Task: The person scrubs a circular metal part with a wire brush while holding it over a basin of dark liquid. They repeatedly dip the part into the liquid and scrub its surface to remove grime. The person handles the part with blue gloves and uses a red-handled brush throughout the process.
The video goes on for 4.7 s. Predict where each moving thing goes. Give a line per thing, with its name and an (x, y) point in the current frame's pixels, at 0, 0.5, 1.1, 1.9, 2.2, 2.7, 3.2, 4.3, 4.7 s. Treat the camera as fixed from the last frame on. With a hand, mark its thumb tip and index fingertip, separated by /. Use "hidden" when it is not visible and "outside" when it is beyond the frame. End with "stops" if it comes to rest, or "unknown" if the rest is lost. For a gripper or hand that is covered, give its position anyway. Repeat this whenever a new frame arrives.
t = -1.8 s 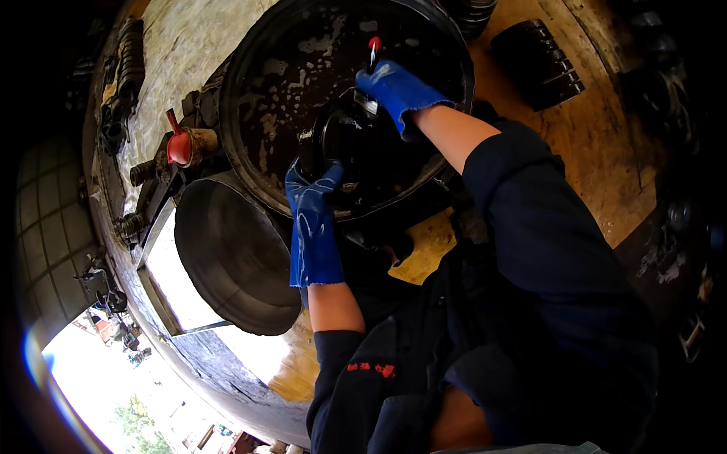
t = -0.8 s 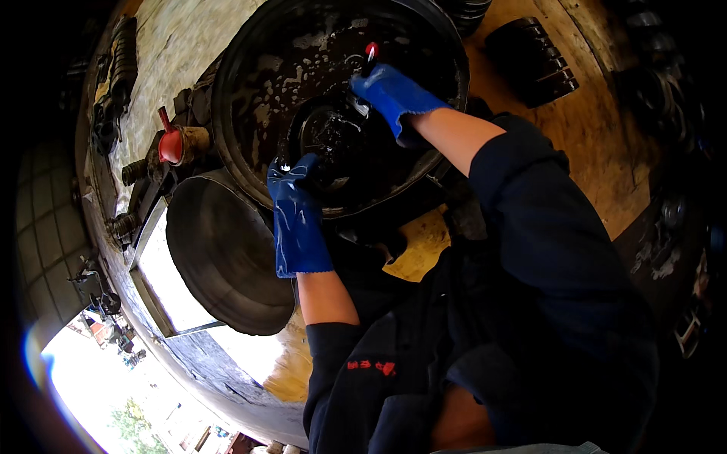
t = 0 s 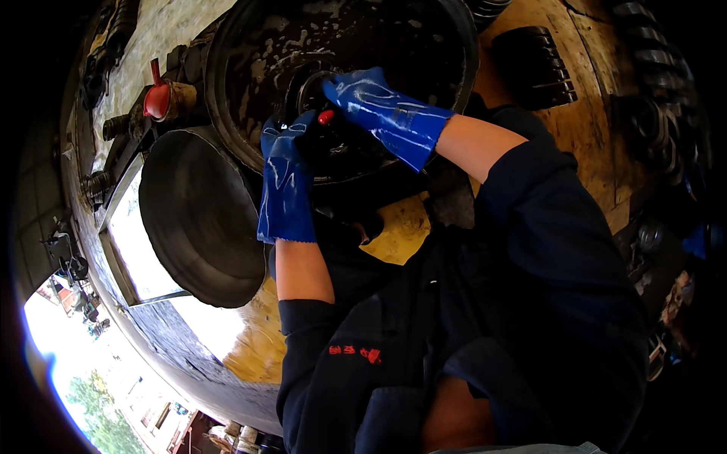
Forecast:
red-handled brush: (326, 104) (332, 88) (379, 65) (452, 39) (452, 39) hidden hidden hidden hidden
dark circular metal bearing ring: (311, 104) (315, 104) (321, 110) (344, 99) (355, 118) (368, 137) (405, 104) (389, 114) (399, 109)
left hand: (312, 112)/(300, 109) (309, 110)/(295, 107) (307, 92)/(315, 88) (368, 132)/(357, 112) (378, 159)/(365, 128) (396, 174)/(382, 146) (421, 132)/(398, 112) (352, 144)/(336, 135) (365, 149)/(360, 135)
right hand: (336, 99)/(331, 93) (341, 125)/(345, 124) (394, 29)/(404, 28) (341, 51)/(330, 48) (362, 77)/(322, 56) (365, 123)/(333, 114) (417, 71)/(375, 69) (402, 75)/(389, 72) (415, 69)/(401, 66)

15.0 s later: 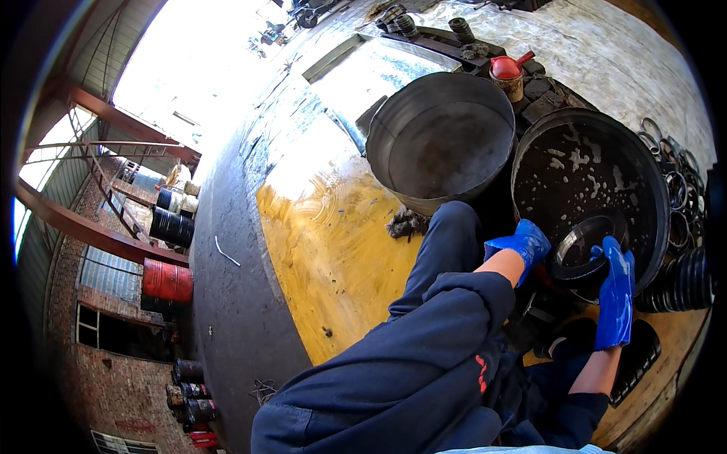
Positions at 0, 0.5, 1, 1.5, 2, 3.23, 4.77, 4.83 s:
dark circular metal bearing ring: (584, 247) (581, 248) (580, 247) (584, 246) (585, 248) (588, 250) (648, 222) (661, 236)
left hand: (536, 253)/(539, 249) (536, 253)/(538, 249) (535, 251)/(537, 246) (537, 251)/(538, 248) (537, 259)/(538, 248) (540, 252)/(542, 246) (517, 242)/(519, 237) (514, 241)/(516, 235)
right hand: (610, 241)/(609, 238) (609, 243)/(608, 237) (608, 243)/(608, 236) (611, 242)/(610, 238) (611, 243)/(609, 238) (613, 247)/(612, 243) (633, 233)/(633, 238) (652, 243)/(649, 249)

